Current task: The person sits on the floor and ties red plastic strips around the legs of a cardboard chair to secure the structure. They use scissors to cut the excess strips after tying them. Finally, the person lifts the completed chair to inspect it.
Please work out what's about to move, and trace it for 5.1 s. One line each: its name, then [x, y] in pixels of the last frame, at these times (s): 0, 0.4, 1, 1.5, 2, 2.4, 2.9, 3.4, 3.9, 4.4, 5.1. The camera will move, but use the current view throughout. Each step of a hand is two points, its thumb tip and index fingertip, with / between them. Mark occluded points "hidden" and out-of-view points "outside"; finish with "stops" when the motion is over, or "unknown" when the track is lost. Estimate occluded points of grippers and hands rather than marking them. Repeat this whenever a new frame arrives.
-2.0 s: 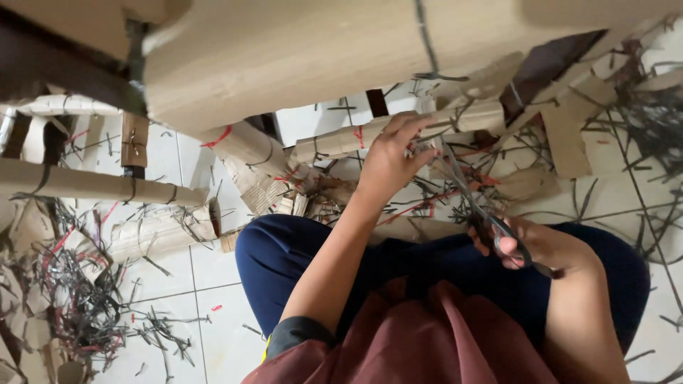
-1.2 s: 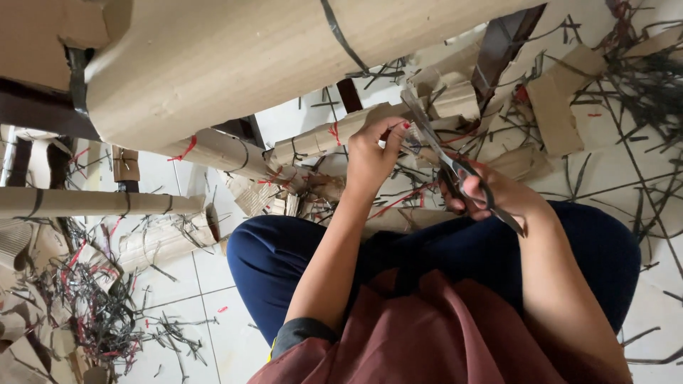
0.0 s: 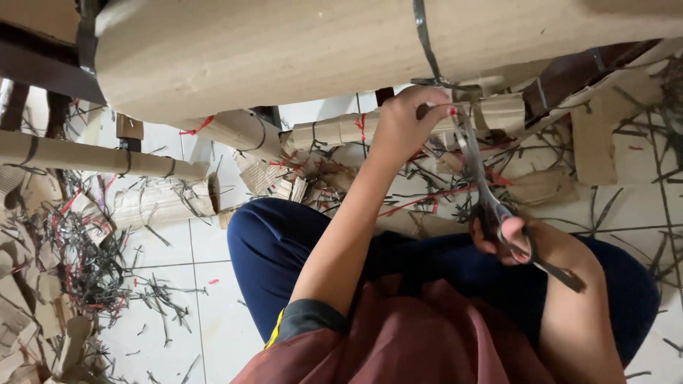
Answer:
large black-handled scissors: [482, 190] [484, 194] [469, 166] [440, 204] [389, 215] [402, 216] stops
red plastic strip: [425, 198] [425, 198] [425, 198] [425, 198] [425, 198] [425, 198] [425, 198] [410, 184] [399, 180] [408, 170] [441, 123]
left hand: [450, 109]/[448, 102] [435, 110]/[438, 106] [430, 107]/[432, 117] [365, 162]/[368, 164] [326, 185]/[334, 179] [325, 188]/[335, 183] [336, 185]/[342, 194] [380, 181]/[376, 179] [352, 154]/[347, 168] [342, 159]/[339, 154] [409, 160]/[416, 151]
right hand: [497, 227]/[471, 230] [513, 232]/[481, 241] [493, 183]/[461, 205] [456, 227]/[451, 205] [411, 223]/[411, 219] [403, 190]/[403, 186] [420, 199]/[427, 199] [387, 196]/[389, 196] [371, 208]/[367, 207] [406, 203]/[408, 199] [425, 125]/[431, 121]

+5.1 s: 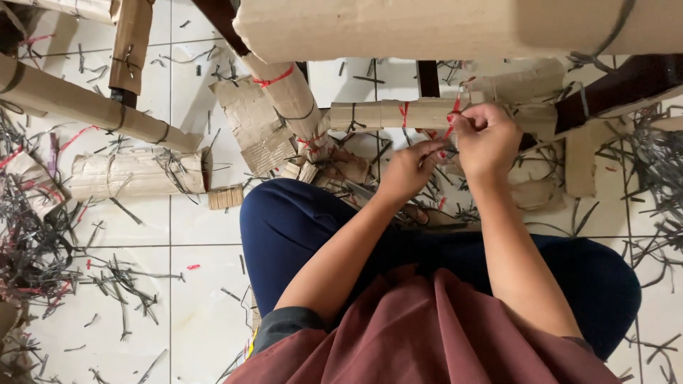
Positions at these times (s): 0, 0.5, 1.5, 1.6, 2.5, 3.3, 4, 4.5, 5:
red plastic strip: [450, 126] [443, 140] [448, 136] [448, 137] [456, 132] [450, 120] [454, 120] [452, 121] [449, 114]
left hand: [441, 151]/[448, 143] [436, 148]/[431, 139] [440, 147]/[440, 139] [442, 145]/[442, 142] [450, 127]/[455, 118] [441, 142]/[420, 105] [457, 140]/[446, 125] [449, 135]/[442, 122] [441, 143]/[438, 138]
right hand: [456, 121]/[464, 117] [446, 126]/[448, 97] [460, 124]/[448, 107] [459, 128]/[447, 115] [450, 139]/[451, 139] [448, 123]/[449, 126] [456, 122]/[453, 120] [451, 127]/[447, 125] [466, 108]/[452, 112]

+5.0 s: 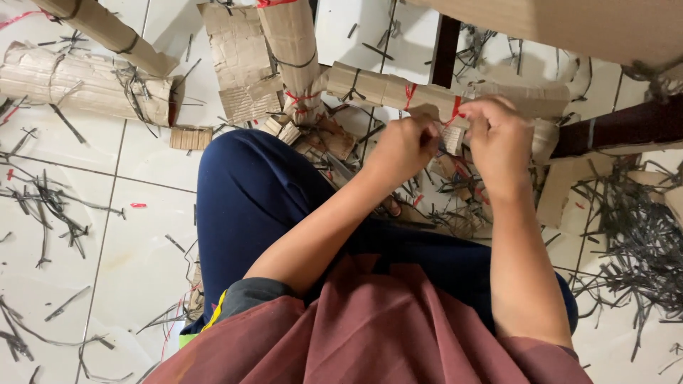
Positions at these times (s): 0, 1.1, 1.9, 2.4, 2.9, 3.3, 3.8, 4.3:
left hand: [437, 141]/[436, 135] [461, 127]/[463, 126] [451, 115]/[455, 90] [457, 121]/[468, 98] [460, 111]/[459, 113] [453, 105]/[454, 106] [450, 100]/[457, 97] [452, 121]/[455, 87]
right hand: [475, 109]/[460, 110] [468, 99]/[469, 98] [459, 114]/[453, 120] [459, 109]/[456, 118] [469, 103]/[475, 101] [463, 113]/[456, 112] [441, 118]/[444, 114] [459, 119]/[456, 117]

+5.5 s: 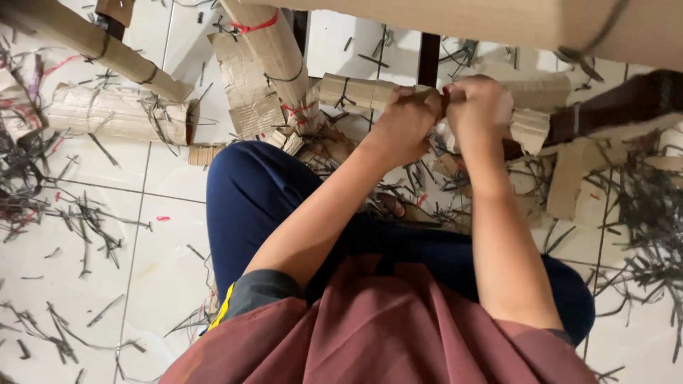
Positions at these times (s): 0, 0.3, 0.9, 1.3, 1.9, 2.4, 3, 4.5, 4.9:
large black-handled scissors: [386, 203] [381, 201] [373, 197] [431, 196] [466, 175] [457, 173] [490, 165] [466, 189] [450, 162]
red plastic strip: [445, 101] [437, 112] [437, 112] [439, 103] [432, 107] [433, 104] [440, 99] [438, 94] [434, 96]
left hand: [423, 135]/[432, 115] [392, 164]/[396, 143] [389, 153]/[392, 128] [428, 133]/[434, 120] [398, 107]/[400, 107] [399, 112]/[399, 114] [444, 106]/[437, 75] [443, 93]/[441, 85] [435, 88]/[432, 88]
right hand: [451, 90]/[447, 93] [445, 139]/[462, 133] [383, 216]/[394, 201] [446, 230]/[455, 199] [485, 182]/[487, 210] [482, 200]/[454, 197] [511, 196]/[489, 180] [512, 202]/[456, 220] [491, 177]/[420, 188]

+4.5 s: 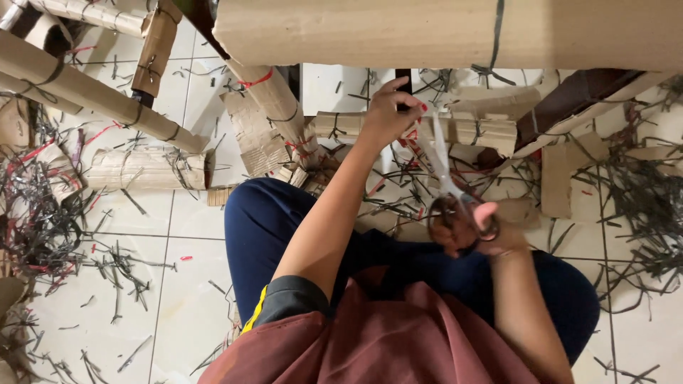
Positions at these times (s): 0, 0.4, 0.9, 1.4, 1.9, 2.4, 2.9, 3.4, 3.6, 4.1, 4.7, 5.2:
large black-handled scissors: [448, 188] [430, 166] [421, 169] hidden hidden hidden hidden hidden hidden hidden hidden hidden
red plastic strip: [420, 115] [416, 116] [142, 70] stops
cardboard-wrapped wooden chair: [427, 41] [427, 41] [427, 41] [427, 41] outside outside outside outside outside outside outside outside
left hand: [421, 112]/[418, 106] [412, 108]/[410, 108] [410, 103]/[403, 106] [305, 131]/[290, 128] [275, 121]/[266, 118] [233, 82]/[231, 78] [203, 23]/[202, 8] [241, 131]/[229, 113] [238, 156]/[220, 139] [246, 159]/[230, 148] [215, 166]/[195, 156] [219, 105]/[212, 93]
right hand: [491, 194]/[447, 219] [467, 174]/[410, 194] [445, 173]/[415, 198] [472, 176]/[476, 171] [543, 138]/[547, 127] [469, 151]/[490, 168] [390, 169]/[394, 154] [282, 165]/[297, 170] [245, 153]/[248, 164] outside [510, 34]/[487, 37] [526, 107]/[512, 116]

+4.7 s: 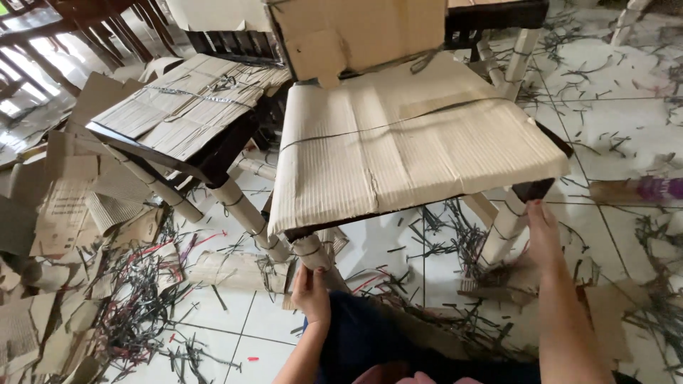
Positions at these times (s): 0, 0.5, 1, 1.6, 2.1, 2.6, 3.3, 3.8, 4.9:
cardboard-wrapped wooden chair: [406, 149] [425, 138] [446, 136] [441, 115] [435, 113] [439, 130] [441, 164] [442, 154] [434, 156]
left hand: [316, 270]/[304, 261] [325, 227]/[321, 219] [336, 210]/[336, 200] [345, 210]/[339, 209] [351, 206]/[345, 201] [342, 217]/[333, 215] [311, 233]/[315, 239] [309, 214]/[314, 231] [334, 183]/[323, 178]
right hand: [535, 202]/[519, 201] [557, 249]/[548, 254] [563, 223]/[557, 226] [514, 239]/[535, 242] [515, 240]/[529, 249] [519, 263]/[528, 284] [529, 297]/[549, 308] [536, 275]/[577, 282] [562, 202]/[593, 193]

